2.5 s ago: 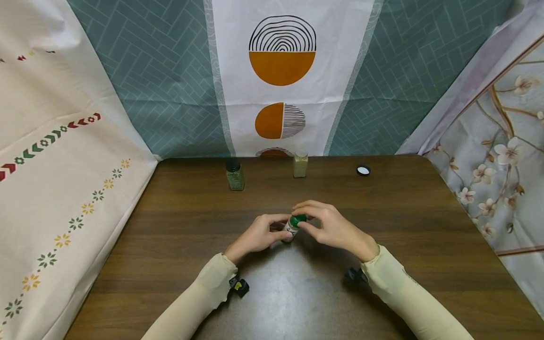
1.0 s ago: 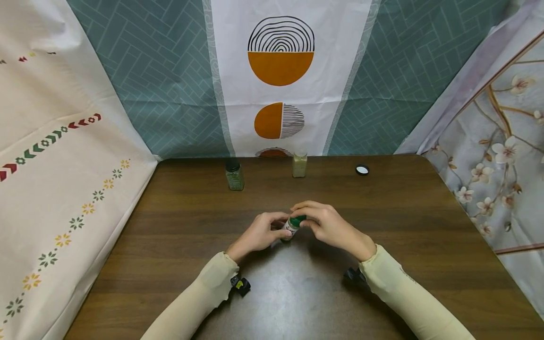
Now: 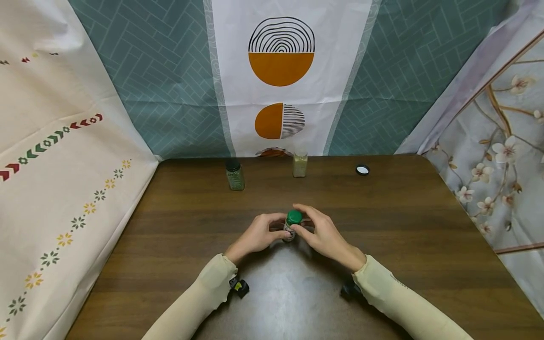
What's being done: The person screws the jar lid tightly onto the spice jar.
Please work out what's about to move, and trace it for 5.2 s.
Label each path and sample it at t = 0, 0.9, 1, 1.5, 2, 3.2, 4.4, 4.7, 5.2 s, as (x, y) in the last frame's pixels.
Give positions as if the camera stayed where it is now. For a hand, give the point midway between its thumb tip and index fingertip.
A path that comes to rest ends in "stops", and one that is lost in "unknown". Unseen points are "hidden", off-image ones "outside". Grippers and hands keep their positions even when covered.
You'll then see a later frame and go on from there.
green jar lid: (294, 217) (287, 210) (286, 209) (282, 203) (280, 199) (273, 187) (269, 177) (268, 173) (268, 166)
small white-labeled spice jar: (290, 230) (286, 223) (285, 222) (282, 216) (280, 211) (273, 200) (269, 190) (269, 185) (269, 179)
left hand: (290, 227) (283, 223) (282, 222) (279, 216) (276, 211) (269, 199) (262, 189) stops
right hand: (290, 217) (285, 216) (284, 214) (281, 209) (279, 204) (273, 193) (271, 182) stops

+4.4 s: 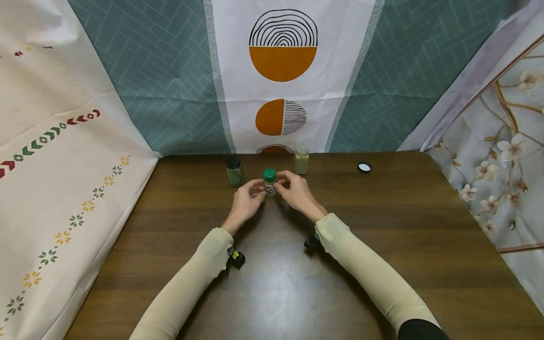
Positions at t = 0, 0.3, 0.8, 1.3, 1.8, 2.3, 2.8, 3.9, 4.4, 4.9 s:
green jar lid: (269, 175) (269, 171) (269, 164) stops
small white-labeled spice jar: (269, 188) (269, 183) (270, 177) stops
square shaker jar of beige spice: (301, 161) (301, 161) (301, 161) (301, 161) (301, 161) (301, 161) (301, 161) (302, 164) (302, 169) (299, 178)
left hand: (262, 187) (262, 187) (264, 185) (268, 190) (285, 198) (281, 197) unknown
right hand: (272, 180) (273, 180) (272, 182) (291, 179) (307, 161) (307, 149) (303, 151) (301, 156) (303, 162) (299, 171)

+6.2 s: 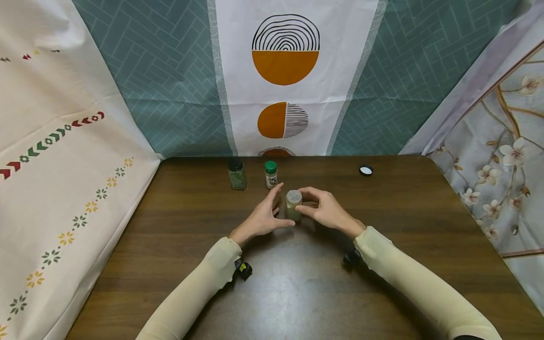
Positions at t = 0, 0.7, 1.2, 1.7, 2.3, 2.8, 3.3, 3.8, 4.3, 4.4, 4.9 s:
square shaker jar of beige spice: (293, 206) (292, 211) (292, 212) (292, 214) (291, 218) (292, 220) stops
left hand: (287, 202) (288, 208) (291, 216) (289, 215) (289, 219) (289, 222) stops
right hand: (292, 201) (291, 207) (292, 209) (291, 209) (291, 214) (291, 218) (293, 216) (321, 188) (345, 162) (348, 159) (359, 155)

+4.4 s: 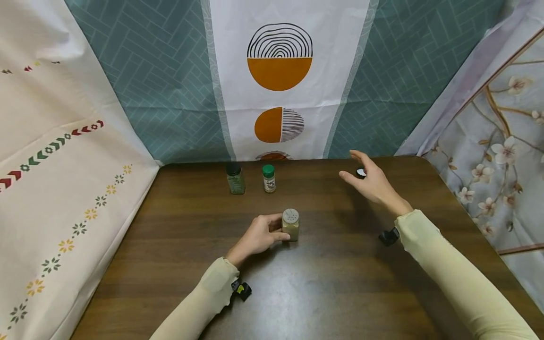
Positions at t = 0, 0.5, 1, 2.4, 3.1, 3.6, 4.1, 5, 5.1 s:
right hand: (344, 161) (354, 156) (360, 154) (360, 164) (359, 166) (357, 169) (357, 171) (355, 175) (355, 176)

